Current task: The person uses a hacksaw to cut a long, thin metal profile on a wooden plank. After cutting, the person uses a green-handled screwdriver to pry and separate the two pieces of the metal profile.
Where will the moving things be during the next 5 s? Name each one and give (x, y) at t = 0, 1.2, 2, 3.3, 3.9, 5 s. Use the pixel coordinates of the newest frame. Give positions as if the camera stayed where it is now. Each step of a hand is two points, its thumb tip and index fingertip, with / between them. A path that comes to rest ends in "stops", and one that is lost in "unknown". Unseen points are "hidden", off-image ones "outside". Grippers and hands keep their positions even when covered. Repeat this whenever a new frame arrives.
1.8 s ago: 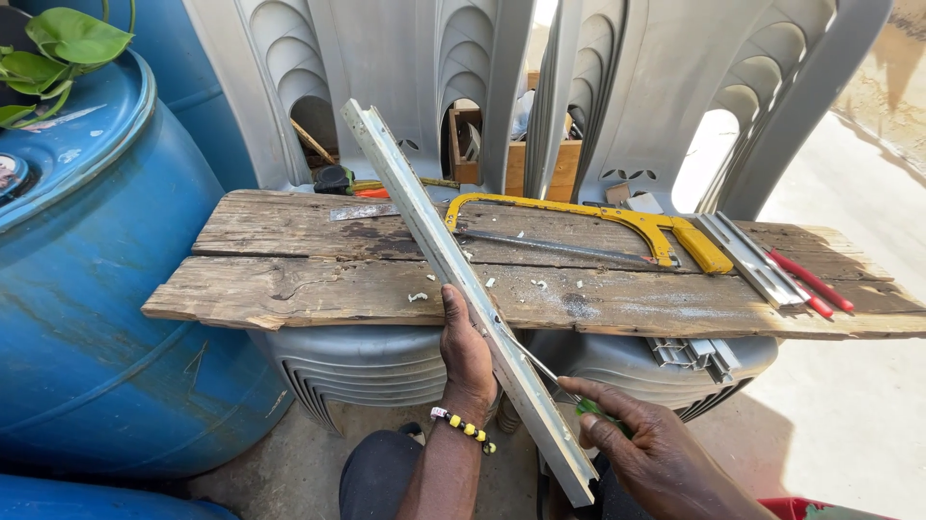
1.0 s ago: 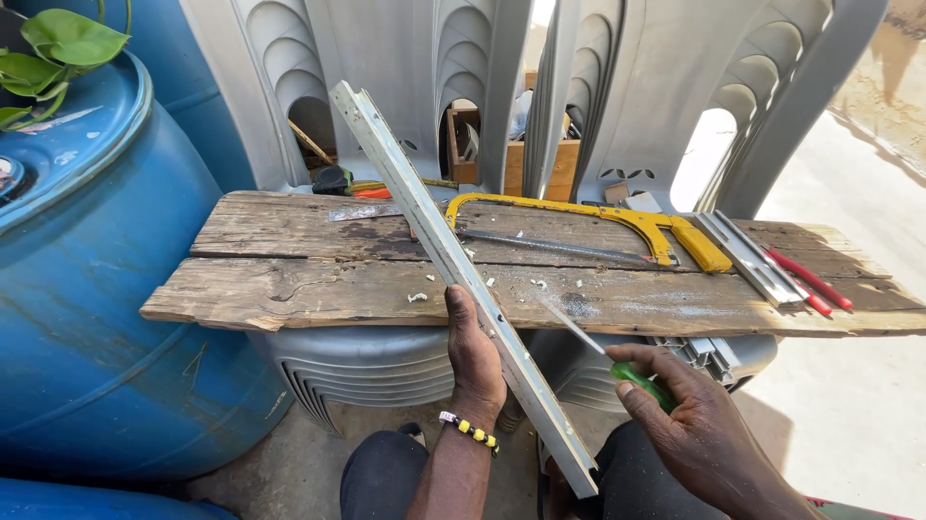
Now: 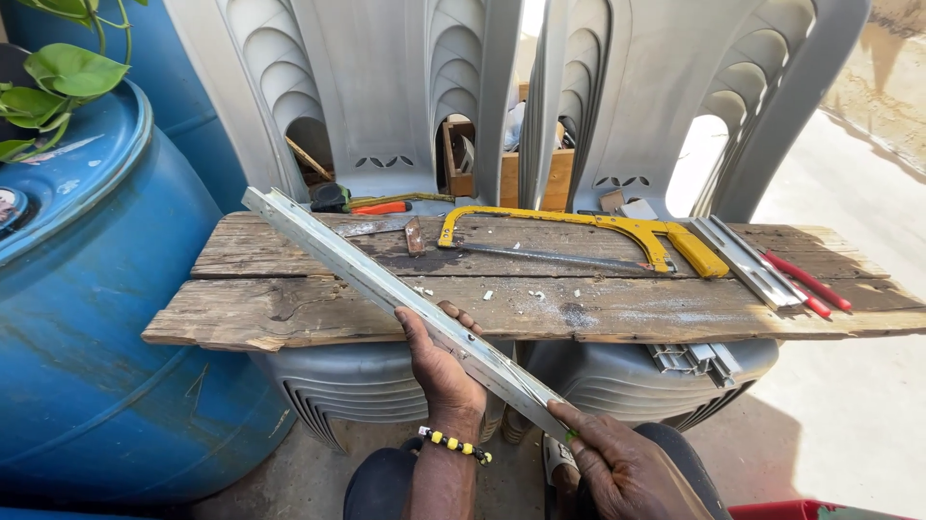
long silver metal profile: (427, 318) (427, 313) (421, 312) (437, 326) (409, 305) (424, 293)
green-handled screwdriver: (567, 429) hidden (565, 429) hidden (553, 446) (552, 462)
left hand: (395, 314)/(446, 310) (397, 315)/(440, 306) (406, 310)/(430, 315) (379, 316)/(437, 280) (392, 309)/(419, 288) (413, 305)/(438, 290)
right hand: (574, 444)/(554, 402) (568, 446)/(545, 392) (572, 440)/(549, 400) (592, 440)/(582, 443) (557, 437)/(527, 408) (548, 439)/(524, 402)

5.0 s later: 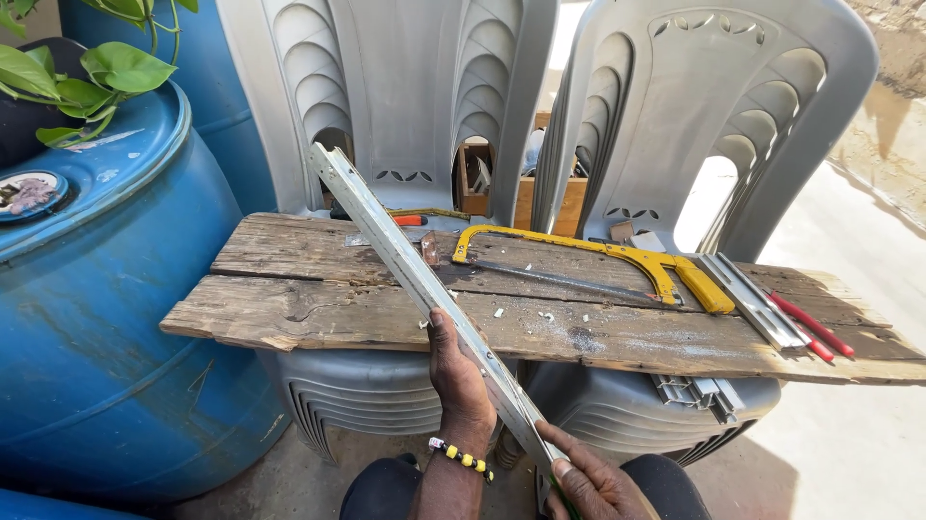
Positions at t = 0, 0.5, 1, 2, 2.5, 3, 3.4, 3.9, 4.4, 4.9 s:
long silver metal profile: (441, 306) (456, 307) (455, 328) (570, 333) (665, 362) (656, 357) (659, 370) (659, 372) (659, 374) (661, 343)
green-handled screwdriver: (557, 484) (557, 463) (557, 439) (669, 337) (689, 362) (654, 418) (669, 388) (659, 403) (661, 406) (615, 428)
left hand: (431, 316)/(454, 304) (442, 315)/(470, 301) (431, 316)/(442, 296) (550, 351)/(567, 373) (621, 395)/(651, 395) (619, 387)/(649, 381) (625, 395)/(648, 390) (627, 394)/(652, 395) (627, 391)/(635, 420) (616, 393)/(642, 387)
right hand: (555, 461)/(531, 422) (549, 466)/(535, 427) (579, 462)/(554, 424) (694, 323)/(717, 289) (686, 318)/(732, 279) (658, 366)/(677, 320) (681, 350)/(708, 315) (668, 366)/(698, 329) (668, 366)/(698, 330) (619, 401)/(638, 354)

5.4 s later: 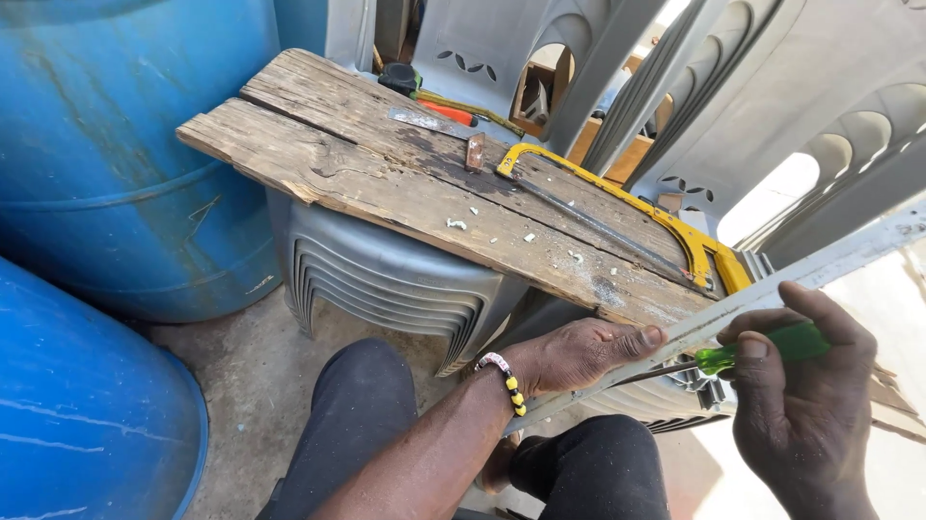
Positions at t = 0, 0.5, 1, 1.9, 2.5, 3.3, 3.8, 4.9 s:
long silver metal profile: (697, 329) (691, 345) (696, 345) (665, 278) (707, 354) (728, 309) (571, 226) (536, 259)
green-handled screwdriver: (705, 360) (700, 364) (697, 367) (722, 372) (713, 379) (634, 385) (733, 330) (686, 297)
left hand: (660, 333)/(665, 363) (662, 345)/(661, 374) (660, 351)/(653, 377) (628, 294)/(644, 298) (672, 358)/(681, 367) (652, 334)/(668, 363) (537, 228)/(578, 259) (495, 210)/(517, 208)
right hand: (754, 342)/(788, 298) (752, 334)/(772, 309) (739, 333)/(760, 316) (804, 357)/(814, 342) (778, 354)/(801, 345) (673, 373)/(690, 365) (774, 336)/(811, 341) (740, 317)/(688, 316)

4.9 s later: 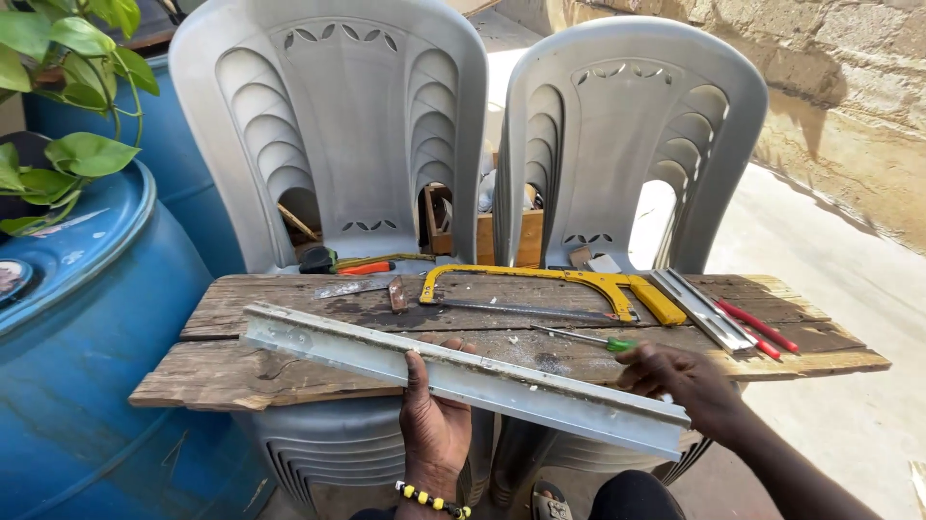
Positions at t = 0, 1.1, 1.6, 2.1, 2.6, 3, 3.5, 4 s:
long silver metal profile: (463, 376) (474, 358) (465, 363) (498, 375) (501, 380) (500, 385) (498, 394) (482, 399)
left hand: (411, 354)/(432, 340) (498, 371)/(487, 335) (485, 361)/(501, 355) (455, 352)/(455, 361) (446, 378)/(430, 343) (532, 383)/(508, 429) (513, 402)/(504, 426) (513, 410)/(512, 406)
right hand: (645, 347)/(613, 360) (589, 387)/(586, 396) (554, 431)/(563, 431) (561, 418)/(563, 385) (554, 420)/(559, 391) (545, 429)/(549, 404) (513, 479)/(512, 416) outside/(487, 482)

